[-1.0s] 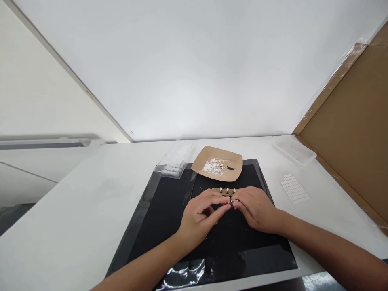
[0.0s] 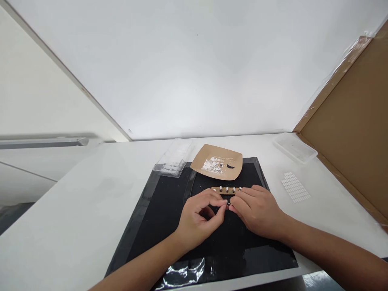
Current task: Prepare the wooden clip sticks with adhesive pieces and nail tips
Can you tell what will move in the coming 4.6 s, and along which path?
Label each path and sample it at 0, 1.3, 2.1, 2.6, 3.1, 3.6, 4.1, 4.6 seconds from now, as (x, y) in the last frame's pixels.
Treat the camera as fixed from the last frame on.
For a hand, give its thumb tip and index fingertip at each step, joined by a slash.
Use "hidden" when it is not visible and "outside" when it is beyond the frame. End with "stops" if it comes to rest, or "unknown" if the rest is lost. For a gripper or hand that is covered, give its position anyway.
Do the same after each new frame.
small metal nail tip holder: (230, 205) (227, 205) (230, 208) (230, 212) (230, 207) (230, 206) (232, 208) (233, 209)
left hand: (225, 206)/(228, 208) (226, 209)/(223, 213) (226, 210)/(228, 210) (224, 215)/(230, 215) (225, 209)/(227, 215) (227, 207)/(230, 207) stops
right hand: (230, 205)/(239, 211) (230, 209)/(234, 218) (230, 208)/(238, 211) (229, 211)/(238, 213) (230, 208)/(238, 211) (234, 208)/(233, 214) (233, 210)/(232, 211) (232, 215)/(234, 214)

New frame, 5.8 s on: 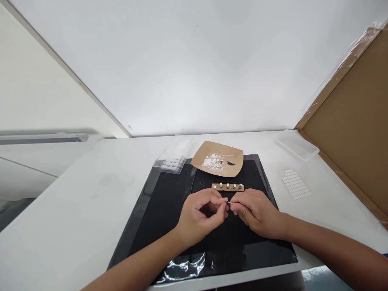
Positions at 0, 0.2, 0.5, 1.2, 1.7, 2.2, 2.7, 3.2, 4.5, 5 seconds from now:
left hand: (226, 204)/(228, 210) (225, 205)/(226, 212) (225, 205)/(226, 211) (225, 207)/(223, 212) (226, 204)/(223, 211) (226, 207)/(226, 203) (225, 203)/(224, 209) (224, 203)/(224, 211) (214, 185)/(216, 185) (203, 167)/(203, 167)
right hand: (233, 206)/(233, 216) (230, 206)/(234, 217) (229, 207)/(237, 220) (230, 200)/(236, 217) (231, 199)/(237, 217) (231, 203)/(236, 216) (232, 203)/(234, 214) (231, 203)/(230, 214) (230, 206)/(226, 205) (230, 202)/(227, 200)

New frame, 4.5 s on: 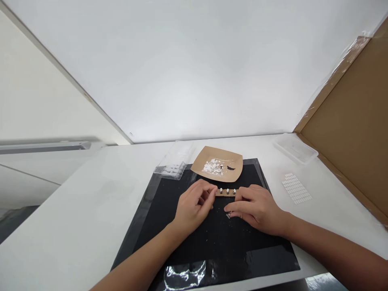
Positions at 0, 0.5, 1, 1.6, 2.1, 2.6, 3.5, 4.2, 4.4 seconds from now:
small metal nail tip holder: (229, 214) (228, 209) (228, 207) (230, 200) (230, 204) (231, 202) (213, 190) stops
left hand: (214, 191)/(216, 191) (203, 173)/(203, 173) (201, 173)/(205, 169) (226, 211)/(229, 196) (226, 210)/(229, 202) (226, 209)/(230, 205) (209, 192)/(213, 189) (212, 191)/(214, 187) (212, 192)/(213, 188)
right hand: (230, 211)/(227, 211) (230, 208)/(227, 206) (230, 206)/(227, 206) (231, 201)/(225, 197) (229, 206)/(227, 202) (229, 204)/(226, 201) (232, 204)/(228, 192) (235, 199)/(229, 191) (235, 199)/(228, 188)

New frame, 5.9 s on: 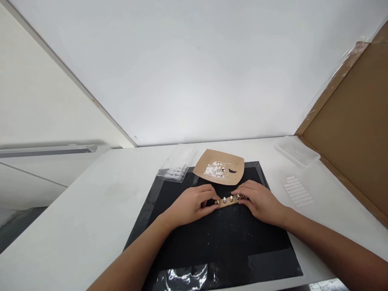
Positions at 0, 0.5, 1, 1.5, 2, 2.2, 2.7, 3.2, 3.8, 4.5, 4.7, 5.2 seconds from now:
small metal nail tip holder: (224, 200) (224, 200) (224, 200) (224, 201) (228, 207) (229, 209) (229, 208) (231, 209) (232, 209) (229, 211) (230, 213) (230, 209)
left hand: (217, 205)/(219, 202) (218, 203)/(218, 205) (217, 208)/(220, 203) (224, 203)/(226, 203) (226, 207)/(231, 207) (227, 211)/(231, 211) (228, 209)/(230, 207) (227, 210)/(232, 204) (226, 209)/(233, 207) (226, 211)/(229, 211) stops
right hand: (240, 200)/(232, 196) (240, 200)/(232, 196) (239, 201)/(232, 197) (239, 200)/(232, 198) (239, 201)/(232, 196) (242, 203)/(230, 191) (232, 214)/(228, 205) (231, 210)/(232, 210) (232, 210)/(235, 210) (234, 209)/(235, 209) (233, 211)/(235, 212) (231, 212)/(236, 214)

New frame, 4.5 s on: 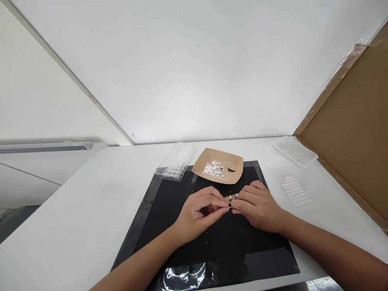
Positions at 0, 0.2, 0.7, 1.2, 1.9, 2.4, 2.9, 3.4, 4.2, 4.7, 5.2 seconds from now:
left hand: (225, 209)/(229, 209) (225, 212)/(229, 211) (223, 210)/(228, 211) (221, 212)/(221, 215) (223, 215)/(227, 210) (224, 214)/(228, 213) (226, 214)/(230, 211) (225, 212)/(230, 209) (225, 210)/(231, 207) (225, 211)/(228, 212) (225, 211)/(227, 214)
right hand: (233, 207)/(234, 208) (232, 210)/(234, 210) (230, 211)/(235, 213) (228, 213)/(233, 215) (231, 213)/(229, 218) (233, 213)/(238, 226) (233, 213)/(238, 232) (233, 208)/(239, 226) (233, 205)/(240, 225) (229, 209)/(241, 231) (230, 209)/(241, 229)

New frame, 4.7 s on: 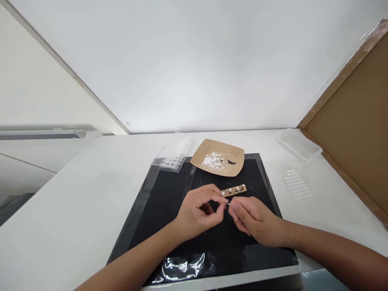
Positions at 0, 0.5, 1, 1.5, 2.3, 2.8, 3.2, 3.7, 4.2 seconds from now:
left hand: (224, 204)/(228, 206) (224, 205)/(226, 207) (224, 205)/(227, 207) (224, 207)/(225, 209) (225, 209)/(224, 213) (225, 208)/(228, 207) stops
right hand: (229, 203)/(240, 225) (230, 203)/(240, 223) (229, 207)/(240, 222) (227, 211)/(236, 224) (231, 202)/(239, 224) (232, 210)/(236, 223) (231, 212)/(233, 215) (232, 207)/(237, 210) (232, 208)/(231, 208)

